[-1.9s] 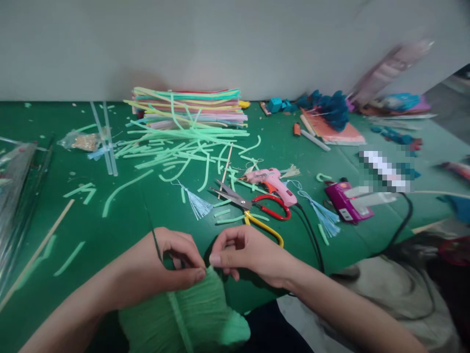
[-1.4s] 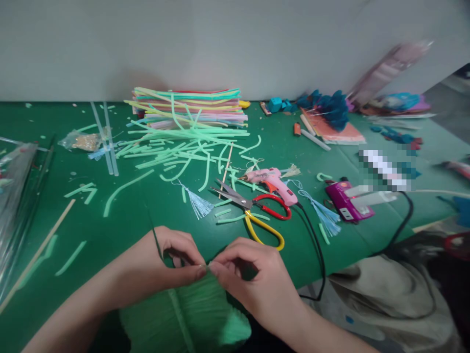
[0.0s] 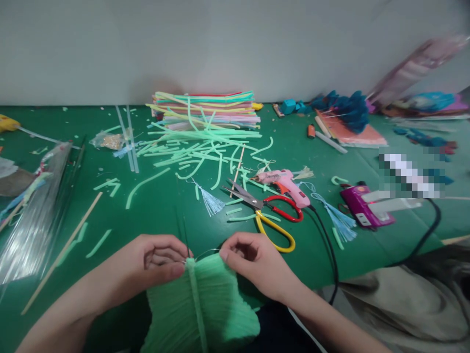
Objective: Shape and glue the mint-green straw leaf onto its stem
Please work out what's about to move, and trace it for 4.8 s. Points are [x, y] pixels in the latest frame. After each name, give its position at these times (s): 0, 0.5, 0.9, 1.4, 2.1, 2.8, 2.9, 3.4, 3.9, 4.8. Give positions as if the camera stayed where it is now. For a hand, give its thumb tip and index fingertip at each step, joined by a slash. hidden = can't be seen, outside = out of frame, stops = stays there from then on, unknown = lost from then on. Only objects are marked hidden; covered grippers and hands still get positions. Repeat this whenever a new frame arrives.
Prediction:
mint-green pipe-cleaner leaf with wire stem: [198, 306] [200, 314] [198, 315] [198, 323] [197, 319] [196, 319] [195, 317] [204, 310] [205, 317] [204, 316]
left hand: [191, 265]/[192, 263] [196, 272]/[193, 269] [199, 261]/[196, 260] [202, 264]/[197, 270] [210, 255]/[207, 257] [210, 256]/[205, 262] [199, 250]/[201, 247] [167, 264]/[172, 248] [177, 269]/[179, 267] [170, 269]/[172, 256]
right hand: [217, 252]/[221, 261] [204, 260]/[207, 263] [225, 240]/[229, 250] [217, 253]/[220, 257] [217, 255]/[219, 258] [215, 253]/[220, 259] [215, 251]/[221, 257] [231, 240]/[234, 247] [227, 247]/[230, 255] [229, 250]/[230, 255]

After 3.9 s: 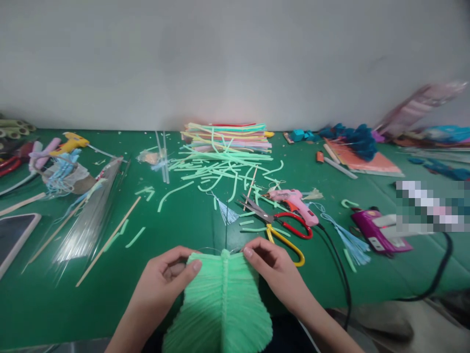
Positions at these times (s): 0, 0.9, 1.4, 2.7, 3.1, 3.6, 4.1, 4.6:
mint-green pipe-cleaner leaf with wire stem: [223, 304] [222, 304] [222, 302] [235, 308] [241, 313] [238, 316] [241, 311] [242, 312]
left hand: [203, 259]/[202, 261] [195, 261]/[197, 251] [186, 249]/[183, 244] [211, 258]/[202, 264] [215, 272]/[210, 270] [217, 265]/[208, 273] [213, 262]/[203, 269] [216, 262]/[205, 270]
right hand: [243, 248]/[244, 258] [245, 250]/[244, 258] [246, 249]/[243, 255] [225, 253]/[217, 259] [227, 260]/[222, 263] [223, 264]/[217, 266] [217, 273]/[212, 266] [218, 267]/[214, 261]

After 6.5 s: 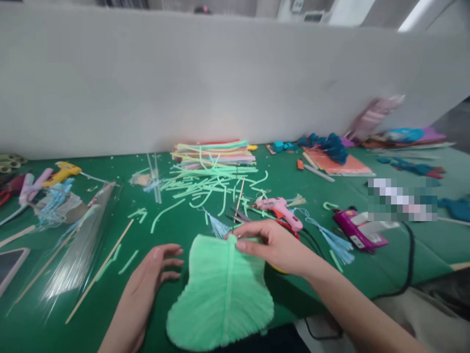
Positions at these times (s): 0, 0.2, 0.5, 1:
mint-green pipe-cleaner leaf with wire stem: [224, 292] [200, 199] [197, 217] [180, 219]
scissors with red and yellow handles: [263, 227] [263, 227] [263, 227] [263, 237]
short mint-green pipe-cleaner piece: hidden hidden [209, 214] [193, 224]
left hand: [159, 251]/[171, 250] [137, 234]/[163, 241] [185, 213]/[197, 204] [173, 231]/[168, 211]
right hand: [235, 247]/[227, 239] [247, 204]/[233, 201] [234, 238]/[219, 234] [252, 231]/[250, 218]

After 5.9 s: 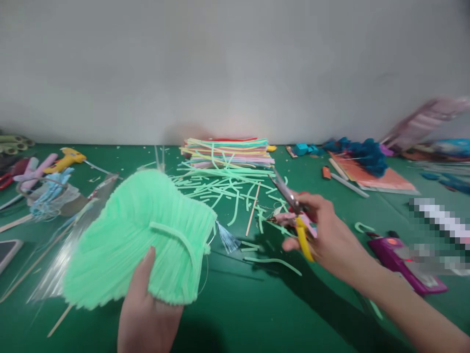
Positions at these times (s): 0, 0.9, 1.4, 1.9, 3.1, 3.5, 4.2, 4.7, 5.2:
mint-green pipe-cleaner leaf with wire stem: [145, 240] [154, 220] [163, 221] [142, 220] [127, 221] [153, 219] [171, 226] [206, 208] [215, 216]
scissors with red and yellow handles: [300, 216] [244, 297] [241, 309] [242, 293] [293, 259] [278, 259] [280, 267] stops
short mint-green pipe-cleaner piece: [181, 236] [182, 225] [186, 225] [173, 226] [177, 211] [187, 225] [236, 211] hidden hidden
left hand: [156, 252]/[177, 226] [146, 227]/[175, 209] [154, 228]/[185, 213] [130, 226]/[173, 208] [122, 220]/[141, 200] [146, 220]/[142, 206] [167, 225]/[166, 212] [203, 221]/[201, 211] [211, 226]/[207, 215]
right hand: [281, 234]/[292, 200] [251, 312]/[241, 282] [250, 322]/[237, 292] [234, 299]/[236, 272] [267, 309]/[283, 240] [279, 269]/[281, 248] [239, 233]/[240, 239] [226, 234]/[219, 225] [239, 231]/[225, 217]

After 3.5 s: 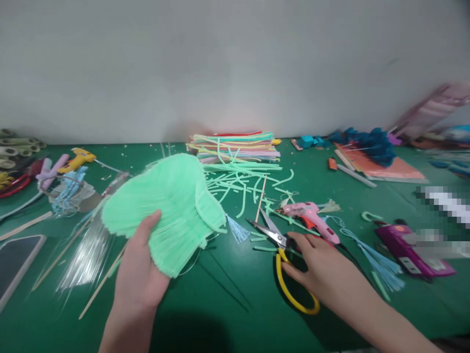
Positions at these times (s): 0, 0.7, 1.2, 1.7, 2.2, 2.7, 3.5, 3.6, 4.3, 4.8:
mint-green pipe-cleaner leaf with wire stem: [167, 211] [184, 217] [218, 198] [227, 206] [225, 219] [225, 231] [230, 225] [230, 226] [208, 221] [220, 230]
short mint-green pipe-cleaner piece: [200, 216] [247, 201] hidden hidden hidden hidden hidden hidden hidden hidden
left hand: [162, 211]/[156, 200] [181, 216]/[178, 205] [216, 210]/[213, 203] [224, 215]/[218, 207] [222, 216]/[214, 205] [219, 215]/[213, 203] [206, 207]/[207, 206] [207, 208]/[206, 210] [193, 201]/[190, 194] [197, 226]/[194, 209]
right hand: [288, 256]/[290, 237] [250, 222]/[251, 227] [240, 221]/[230, 215] [253, 217]/[236, 207] [245, 217]/[229, 212] [246, 213]/[232, 207] [267, 193]/[247, 197] [269, 192]/[248, 198] [231, 234]/[223, 226] [257, 236]/[269, 236]

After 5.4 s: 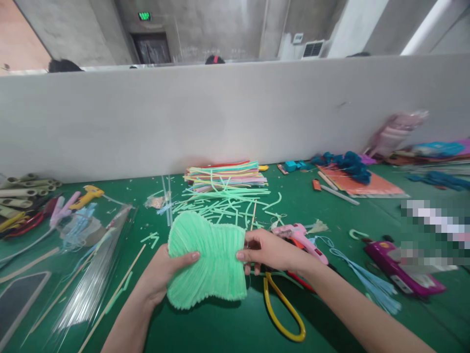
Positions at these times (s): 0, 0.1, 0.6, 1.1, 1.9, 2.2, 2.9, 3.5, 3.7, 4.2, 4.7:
mint-green pipe-cleaner leaf with wire stem: [206, 259] [202, 258] [206, 261] [206, 261] [198, 242] [199, 243] [197, 241] [194, 241] [197, 242] [198, 278] [198, 279]
left hand: [199, 254]/[201, 242] [197, 252]/[197, 240] [203, 254]/[196, 231] [207, 253]/[200, 230] [192, 244]/[178, 228] [196, 247]/[180, 231] stops
right hand: [235, 258]/[241, 260] [235, 260]/[238, 258] [232, 265]/[235, 252] [218, 261]/[218, 218] [226, 240]/[228, 217] [218, 239]/[227, 211] [225, 239]/[233, 225] [222, 244]/[227, 225] [221, 246]/[227, 223] [257, 238]/[238, 229] [249, 243]/[236, 246]

